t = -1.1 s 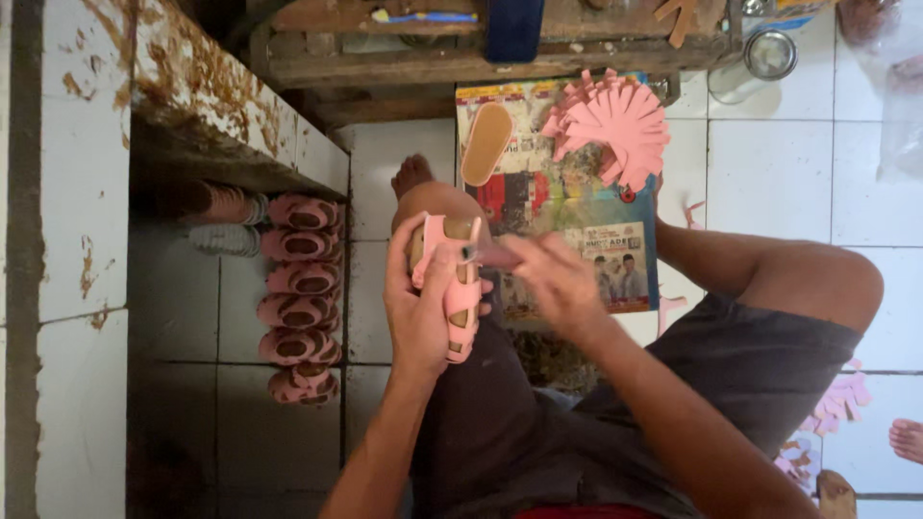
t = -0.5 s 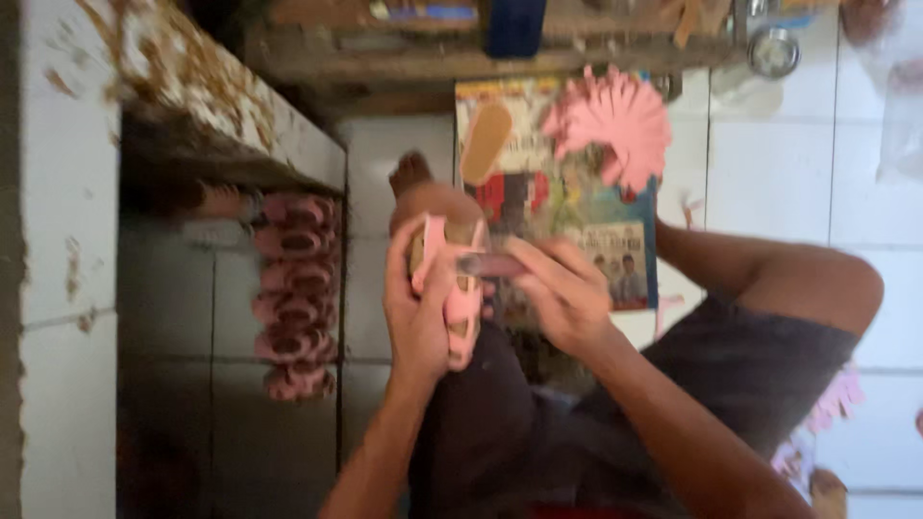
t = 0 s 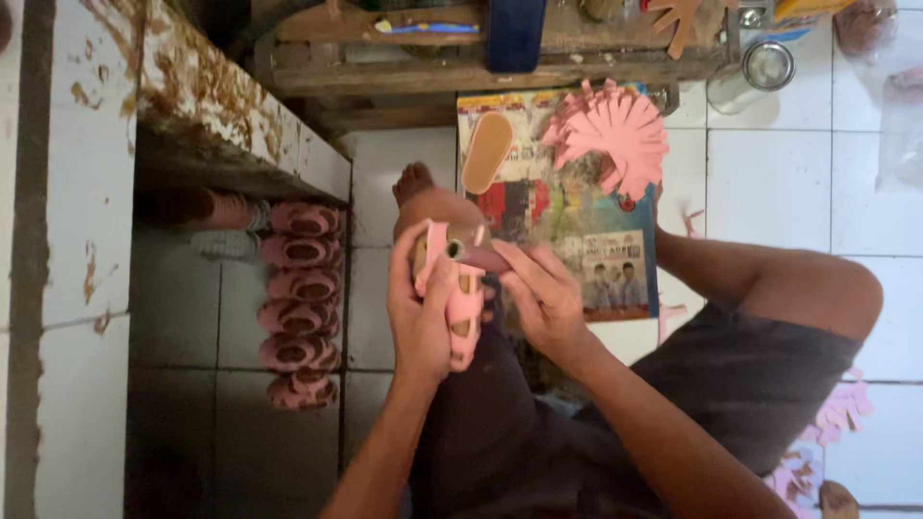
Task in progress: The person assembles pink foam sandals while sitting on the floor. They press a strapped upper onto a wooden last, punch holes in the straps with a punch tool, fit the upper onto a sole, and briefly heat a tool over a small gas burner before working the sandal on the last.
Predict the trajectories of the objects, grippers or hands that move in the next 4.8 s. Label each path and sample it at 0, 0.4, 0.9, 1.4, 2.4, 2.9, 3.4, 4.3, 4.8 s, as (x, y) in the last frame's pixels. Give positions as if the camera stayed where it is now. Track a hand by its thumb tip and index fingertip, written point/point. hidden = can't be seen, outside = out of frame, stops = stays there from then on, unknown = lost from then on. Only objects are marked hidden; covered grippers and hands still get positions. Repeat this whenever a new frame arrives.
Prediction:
pink strapped sandal: (451, 293) (497, 352) (493, 315) (299, 370) hidden hidden hidden hidden hidden
metal tool with dark red handle: (483, 258) (556, 280) (588, 389) (600, 270) (590, 213) (590, 209) hidden hidden hidden
tan-faced sole with pink rim: (486, 151) (486, 151) (486, 151) (486, 151) (486, 151) (492, 145) (561, 144) (595, 126) (588, 115)
pink foam sole: hidden hidden hidden hidden hidden hidden hidden outside (476, 105)
left hand: (447, 259)/(431, 224) (501, 315)/(496, 262) (363, 321)/(434, 239) (292, 373)/(311, 366) (306, 229)/(295, 208) (493, 167)/(473, 139) (551, 126)/(557, 118) (435, 41)/(425, 21) (484, 130)/(480, 100)
right hand: (514, 278)/(509, 251) (571, 312)/(555, 308) (530, 351)/(547, 306) (559, 274)/(561, 258) (589, 228)/(600, 200) (584, 210)/(602, 184) (564, 192)/(553, 195) (602, 167)/(587, 168) (601, 159)/(585, 154)

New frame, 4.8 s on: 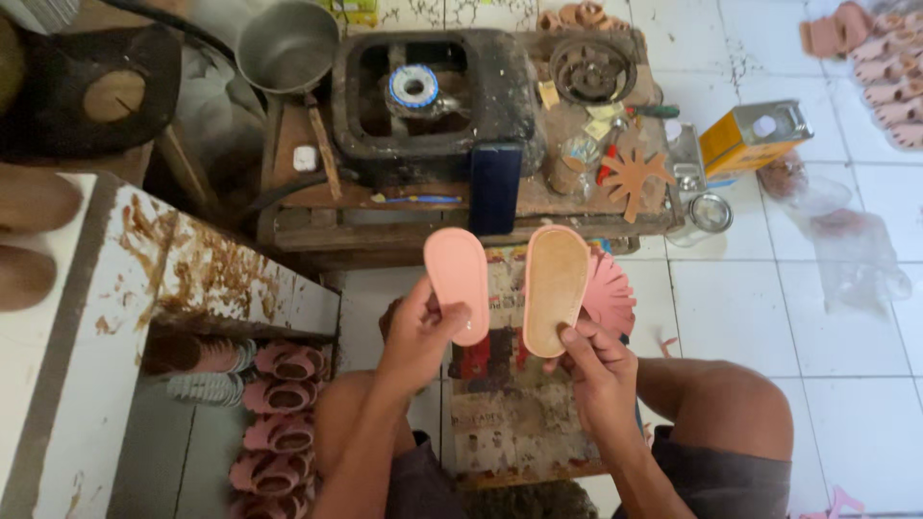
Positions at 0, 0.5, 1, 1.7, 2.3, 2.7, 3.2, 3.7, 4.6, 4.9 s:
tan-faced sole with pink rim: (555, 290) (486, 107) (473, 98) (468, 97) stops
pink foam sole: (457, 284) (438, 257) (440, 252) (417, 264) (364, 270) (357, 218) (326, 269) (449, 392) (548, 424) (575, 418)
wooden shoe last: (32, 202) (32, 202) (32, 202) (32, 202) (32, 202) outside (494, 358) (534, 365) (583, 444) (591, 459)
wooden shoe last: (22, 277) (22, 277) (22, 277) (22, 277) (22, 277) outside (462, 370) (495, 414) stops
left hand: (464, 308)/(461, 278) (436, 269)/(438, 251) (435, 264)/(434, 246) (397, 256)/(422, 239) (345, 255)/(374, 258) (338, 244)/(355, 223) (312, 280)/(320, 275) (438, 402)/(427, 371) outside/(556, 417) outside/(570, 420)
right hand: (570, 332)/(555, 325) (501, 125)/(501, 135) (467, 103)/(489, 108) (464, 81)/(499, 65) (161, 239)/(119, 126) outside (503, 374)/(507, 368) (551, 388)/(548, 370) outside/(643, 476) outside/(665, 498)

